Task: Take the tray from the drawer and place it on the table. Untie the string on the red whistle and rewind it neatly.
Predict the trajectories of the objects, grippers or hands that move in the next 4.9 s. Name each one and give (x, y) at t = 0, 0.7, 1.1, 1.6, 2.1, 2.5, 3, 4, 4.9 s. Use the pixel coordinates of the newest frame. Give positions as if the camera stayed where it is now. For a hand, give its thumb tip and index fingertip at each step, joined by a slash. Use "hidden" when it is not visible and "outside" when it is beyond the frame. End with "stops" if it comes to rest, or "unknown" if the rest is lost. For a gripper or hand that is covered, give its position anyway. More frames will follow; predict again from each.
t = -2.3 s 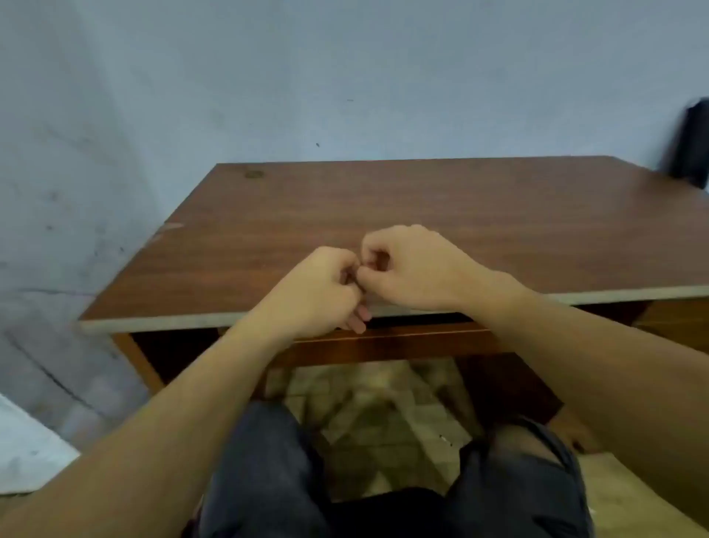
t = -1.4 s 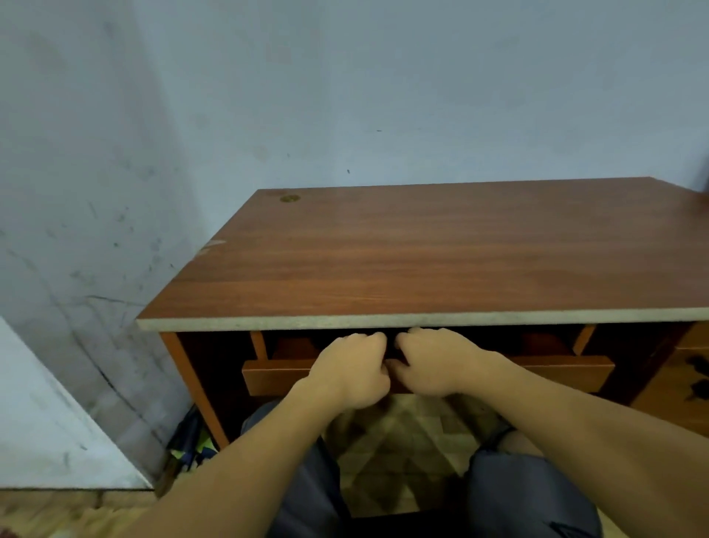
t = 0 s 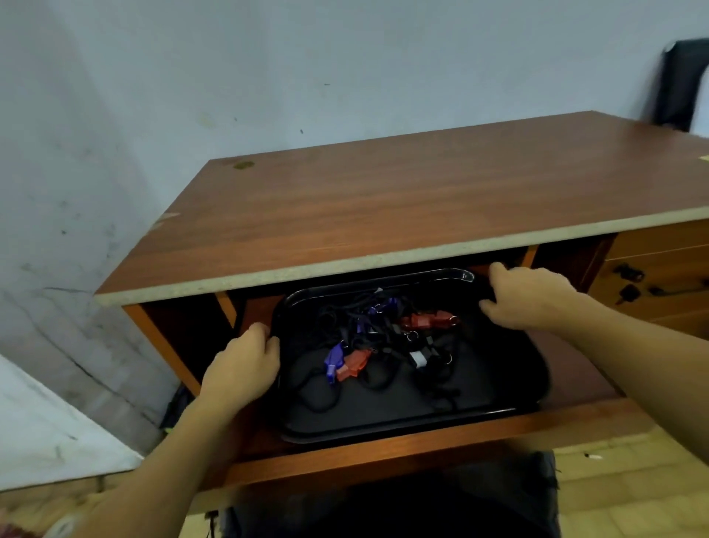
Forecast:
black plastic tray: (399, 357) (412, 368) (403, 306) (367, 195) (357, 191) (355, 180) stops
red whistle with black string: (438, 318) (438, 318) (438, 318) (438, 318) (438, 318) (438, 318) (385, 139) (341, 97) (335, 115)
left hand: (274, 335)/(267, 344) (264, 338)/(264, 343) (236, 303)/(240, 311) (252, 201)/(249, 212) (274, 194)/(268, 201) (285, 172)/(268, 191) (313, 162)/(300, 176) (311, 141)/(322, 154) (339, 132)/(352, 131)
right hand: (480, 302)/(501, 289) (516, 297)/(534, 299) (520, 225)/(548, 228) (444, 160)/(465, 169) (417, 171)/(435, 169) (426, 168)/(438, 161) (392, 177)/(394, 175) (353, 102)/(352, 114) (358, 124)/(348, 118)

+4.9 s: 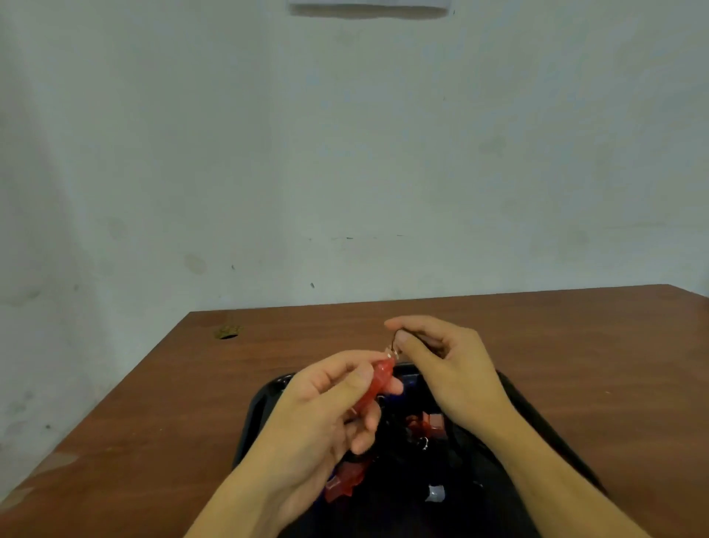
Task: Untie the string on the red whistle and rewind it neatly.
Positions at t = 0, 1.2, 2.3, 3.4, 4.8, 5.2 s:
red whistle with black string: (376, 380) (363, 378) (390, 378) (383, 351) (378, 371) (389, 386)
left hand: (373, 371)/(396, 366) (378, 380)/(395, 368) (399, 390)/(392, 379) (380, 366)/(381, 363) (377, 378)/(385, 379) (397, 399)/(388, 380)
right hand: (400, 336)/(386, 328) (381, 369)/(384, 372) (394, 354)/(389, 382) (388, 348)/(376, 383) (386, 363)/(383, 368) (385, 372)/(392, 386)

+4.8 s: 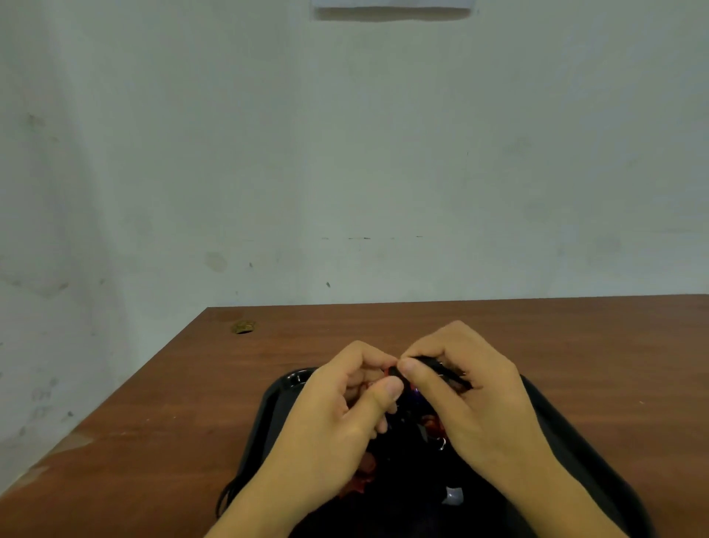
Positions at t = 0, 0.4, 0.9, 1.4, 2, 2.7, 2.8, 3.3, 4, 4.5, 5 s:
red whistle with black string: (395, 375) (408, 391) (434, 407) (380, 351) (370, 364) (422, 415) (432, 415) (395, 363) (366, 368) (425, 419) (387, 365)
left hand: (395, 378)/(404, 379) (416, 400)/(407, 380) (425, 412)/(419, 399) (375, 359)/(391, 360) (370, 358)/(368, 370) (419, 417)/(429, 403) (423, 418)/(433, 402) (395, 375)/(400, 376) (368, 366)/(362, 372) (419, 426)/(422, 421) (381, 368)/(394, 376)
right hand: (405, 361)/(402, 367) (404, 370)/(411, 386) (415, 366)/(426, 392) (396, 366)/(381, 380) (385, 393)/(386, 408) (404, 373)/(441, 403) (403, 372)/(444, 407) (401, 362)/(401, 402) (385, 388)/(381, 401) (446, 335)/(459, 369) (419, 347)/(379, 361)

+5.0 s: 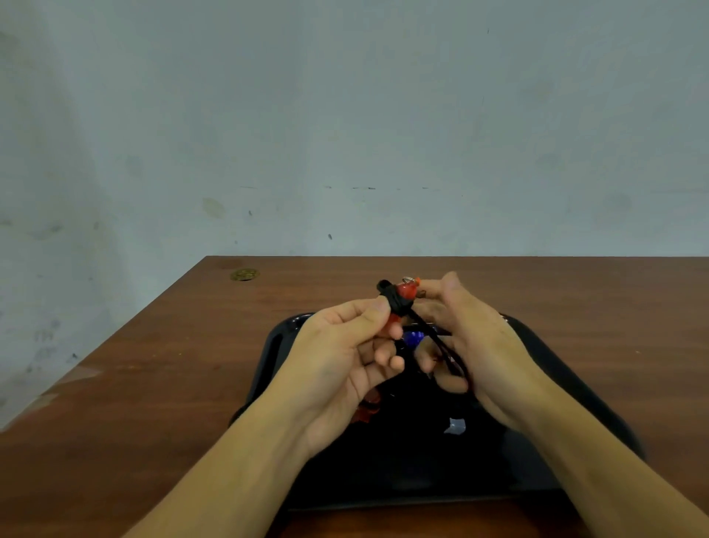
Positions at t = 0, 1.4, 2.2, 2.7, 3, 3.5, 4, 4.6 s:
red whistle with black string: (399, 301) (427, 341) (426, 330) (426, 325) (421, 315) (407, 303) (425, 307) (455, 353)
left hand: (393, 303)/(404, 313) (414, 346)/(422, 333) (410, 314)/(411, 328) (410, 319)/(428, 314) (415, 304)/(425, 311) (414, 309)/(423, 288) (437, 318)/(454, 297) (457, 366)/(466, 346)
right hand: (433, 282)/(390, 297) (423, 291)/(429, 331) (425, 284)/(428, 318) (425, 281)/(402, 318) (429, 274)/(413, 305) (422, 279)/(407, 314) (437, 278)/(460, 321) (422, 296)/(421, 337)

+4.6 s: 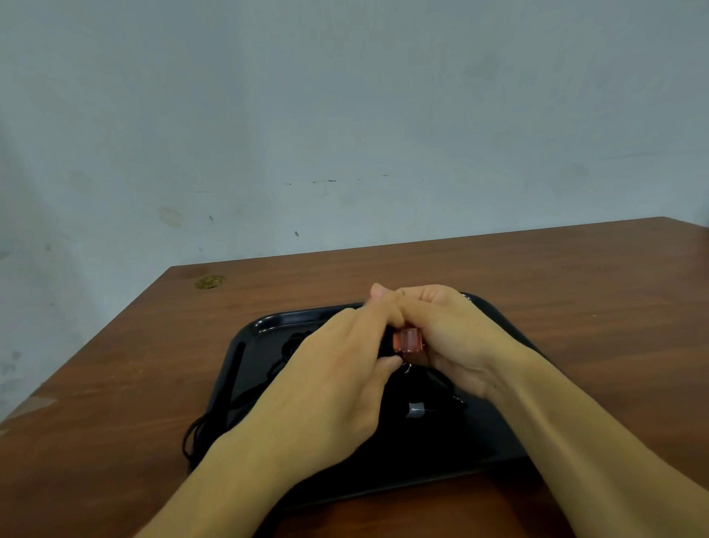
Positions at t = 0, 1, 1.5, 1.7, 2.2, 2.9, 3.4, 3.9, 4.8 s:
red whistle with black string: (403, 339) (340, 328) (347, 319) (355, 310) (351, 309) (349, 299) (389, 350) (347, 332) (357, 333)
left hand: (405, 352)/(411, 331) (361, 334)/(354, 317) (361, 329)/(353, 295) (364, 321)/(359, 301) (354, 318)/(361, 298) (345, 312)/(368, 286) (383, 368)/(377, 341) (362, 342)/(361, 329) (363, 341)/(355, 333)
right hand: (367, 286)/(373, 326) (353, 308)/(343, 305) (371, 288)/(364, 298) (381, 296)/(376, 303) (388, 308)/(397, 331) (366, 300)/(349, 323) (358, 303)/(385, 345) (354, 319)/(354, 324) (382, 322)/(367, 308)

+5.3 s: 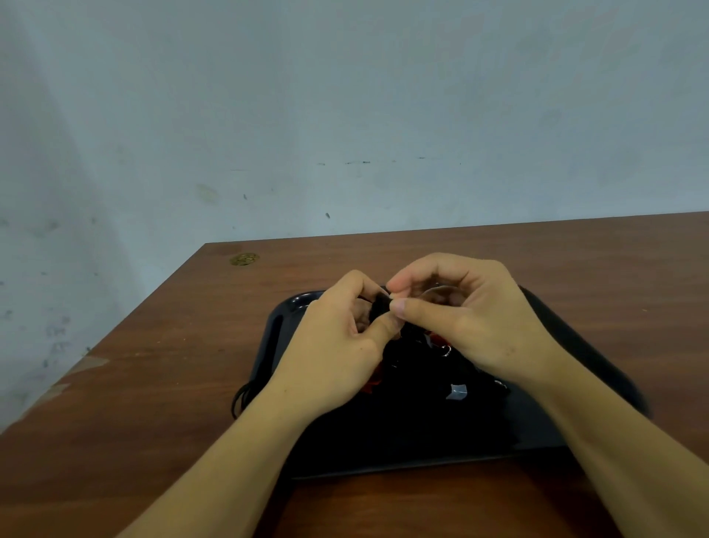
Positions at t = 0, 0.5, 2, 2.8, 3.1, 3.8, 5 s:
red whistle with black string: (385, 308) (396, 301) (418, 292) (408, 277) (409, 290) (412, 276) (413, 287)
left hand: (401, 309)/(392, 308) (412, 314)/(390, 303) (399, 297)/(401, 308) (392, 288)/(395, 292) (391, 291)/(402, 296) (384, 286)/(399, 293) (398, 291)/(403, 287)
right hand: (396, 304)/(391, 290) (405, 289)/(405, 236) (416, 270)/(390, 272) (418, 269)/(386, 270) (408, 274)/(380, 275) (404, 288)/(397, 251) (408, 277)/(384, 279)

